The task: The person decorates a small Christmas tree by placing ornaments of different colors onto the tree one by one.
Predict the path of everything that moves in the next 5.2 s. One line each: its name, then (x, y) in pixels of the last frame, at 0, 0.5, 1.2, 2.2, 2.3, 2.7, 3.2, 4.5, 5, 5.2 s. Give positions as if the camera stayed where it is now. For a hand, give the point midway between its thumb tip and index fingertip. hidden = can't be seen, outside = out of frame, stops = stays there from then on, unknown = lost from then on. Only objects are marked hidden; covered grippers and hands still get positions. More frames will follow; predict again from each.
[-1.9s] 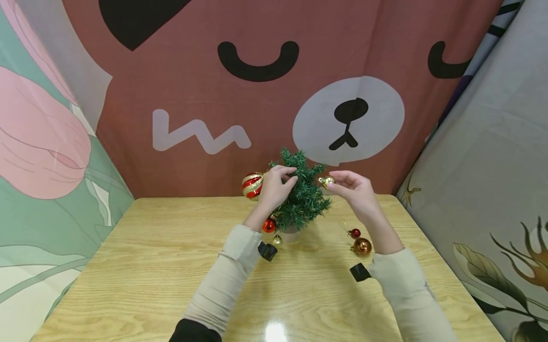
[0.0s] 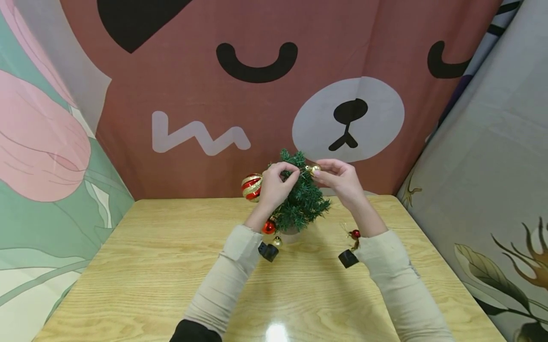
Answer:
small gold ball ornament: (316, 171) (319, 176) (317, 176) (306, 188) (303, 191) (295, 193) stops
left hand: (302, 171) (301, 176) (299, 174) (296, 174) (295, 174) (296, 173) (295, 173) (288, 190) (290, 206) (292, 212)
right hand: (317, 167) (320, 174) (317, 174) (305, 186) (303, 188) (300, 191) (308, 188) (341, 200) (349, 210) (351, 214)

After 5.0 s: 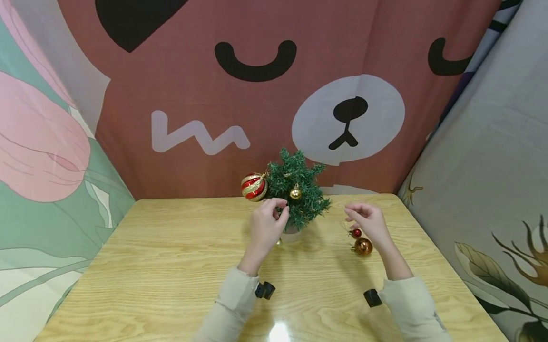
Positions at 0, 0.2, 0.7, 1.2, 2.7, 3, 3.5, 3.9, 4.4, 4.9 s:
copper ball ornament: (363, 247) (363, 247) (363, 247) (363, 247) (362, 246) (360, 245) (355, 242) (350, 239) (342, 233) (334, 229)
left hand: (289, 206) (291, 212) (296, 222) (299, 223) stops
right hand: (348, 209) (351, 213) (357, 223) (368, 232) (366, 244) (364, 244) (359, 240) (355, 236) (347, 231) (340, 228)

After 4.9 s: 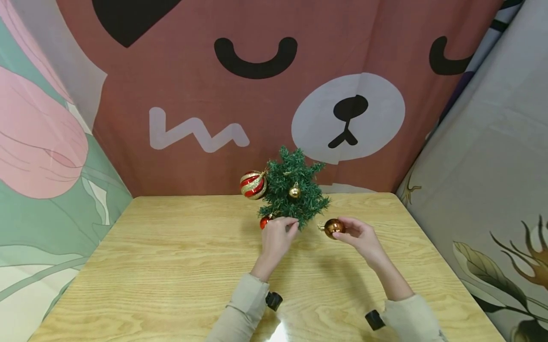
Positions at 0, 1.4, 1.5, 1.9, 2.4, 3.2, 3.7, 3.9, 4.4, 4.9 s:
copper ball ornament: (333, 228) (314, 220) (314, 220) (315, 219) (314, 218) (319, 222) (319, 221) (319, 221) (318, 226) (312, 236)
right hand: (339, 227) (318, 217) (318, 217) (318, 216) (318, 216) (322, 218) (321, 218) (321, 218) (321, 223) (314, 234)

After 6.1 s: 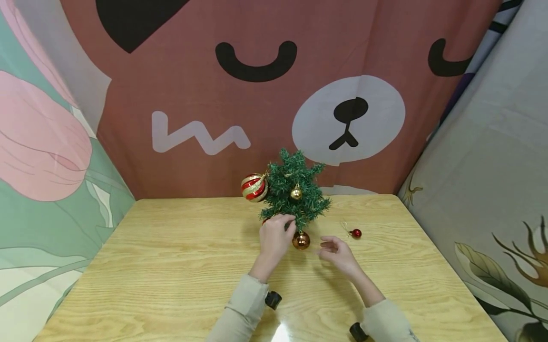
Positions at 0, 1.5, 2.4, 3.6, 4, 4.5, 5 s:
small red ball ornament: (356, 233) (356, 233) (356, 232) (357, 238) (355, 233) (346, 230) (337, 226)
left hand: (297, 218) (295, 207) stops
right hand: (323, 245) (367, 239) (359, 233) (359, 240) (356, 236) (348, 230) (339, 226)

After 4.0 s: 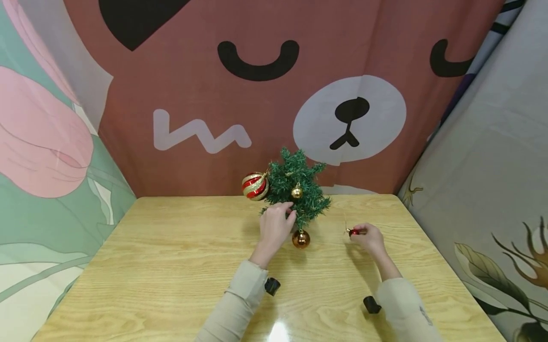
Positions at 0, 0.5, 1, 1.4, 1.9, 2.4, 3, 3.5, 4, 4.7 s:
small red ball ornament: (355, 232) (347, 229) (338, 225) (327, 224) (317, 221) (311, 220) (308, 221) (308, 222) (306, 229) hidden
right hand: (356, 235) (348, 230) (339, 225) (327, 226) (317, 223) (311, 220) (309, 221) (309, 221) (306, 229) unknown

